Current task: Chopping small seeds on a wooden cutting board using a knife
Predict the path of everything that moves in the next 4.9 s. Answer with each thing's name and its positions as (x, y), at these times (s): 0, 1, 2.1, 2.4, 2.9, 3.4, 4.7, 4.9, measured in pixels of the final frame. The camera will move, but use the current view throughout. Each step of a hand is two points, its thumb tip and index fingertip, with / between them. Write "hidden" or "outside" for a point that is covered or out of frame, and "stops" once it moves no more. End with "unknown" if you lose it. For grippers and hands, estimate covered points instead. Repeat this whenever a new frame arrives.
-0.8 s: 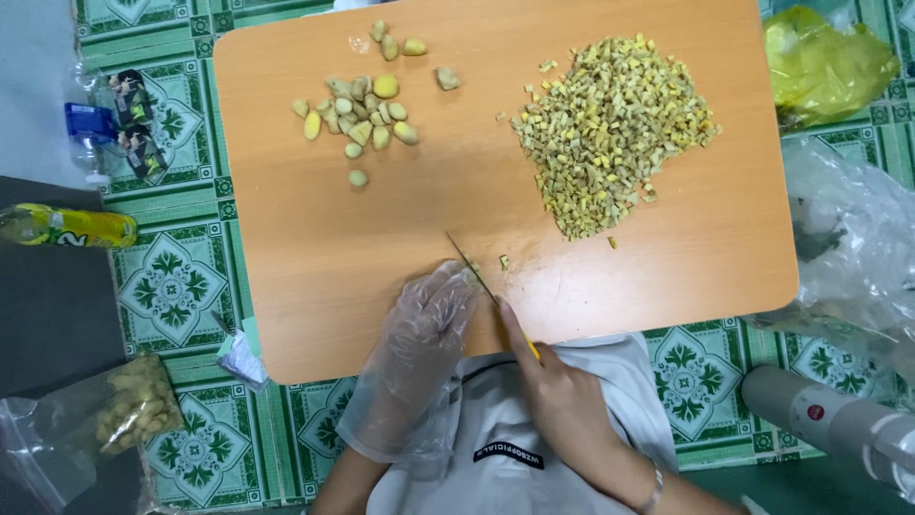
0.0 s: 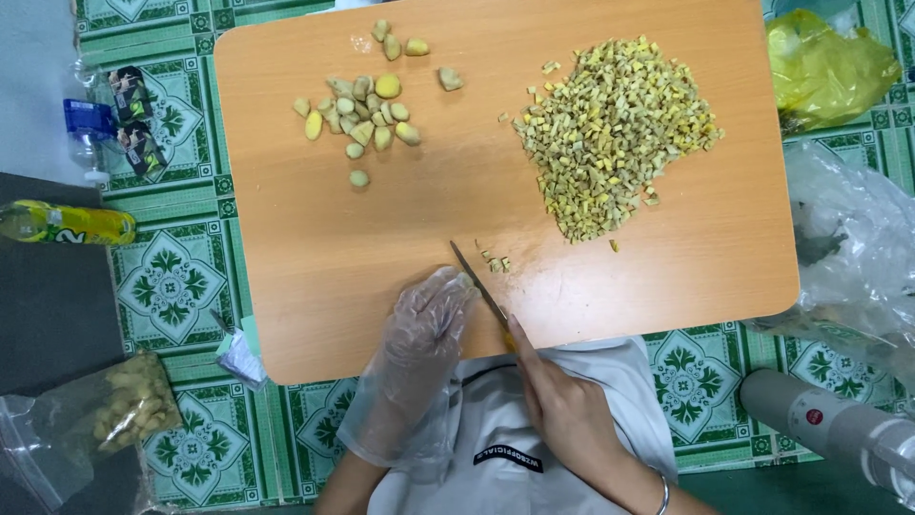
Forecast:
left hand: (468, 311)/(472, 289) (461, 310)/(461, 285) (464, 310)/(471, 289) (466, 309)/(468, 284) (444, 302)/(437, 279) (445, 303)/(462, 259) (440, 297)/(440, 273) (459, 304)/(459, 282)

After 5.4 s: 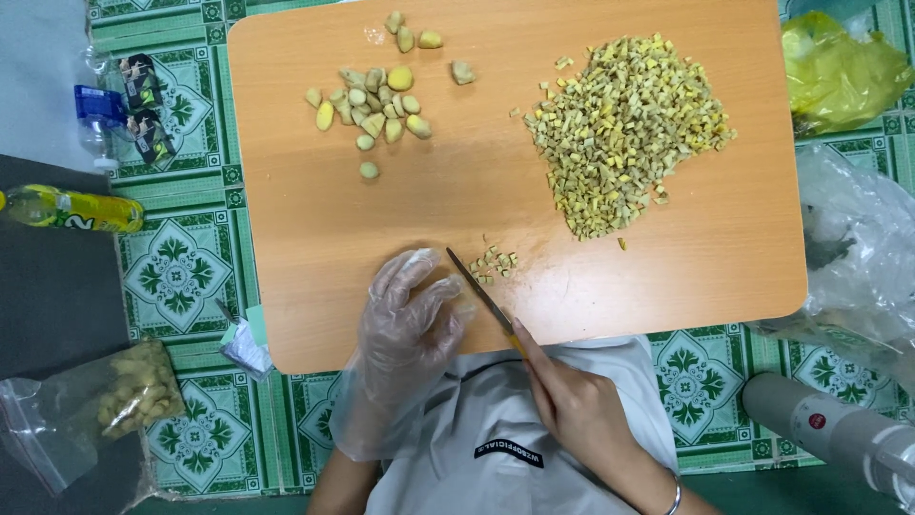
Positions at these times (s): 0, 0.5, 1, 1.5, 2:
small knife with yellow handle: (493, 308) (496, 307) (496, 309) (507, 320) (482, 315)
left hand: (467, 306)/(457, 279) (476, 318)/(469, 268) (475, 317)/(476, 265) (457, 310)/(457, 261) (425, 298)/(423, 262)

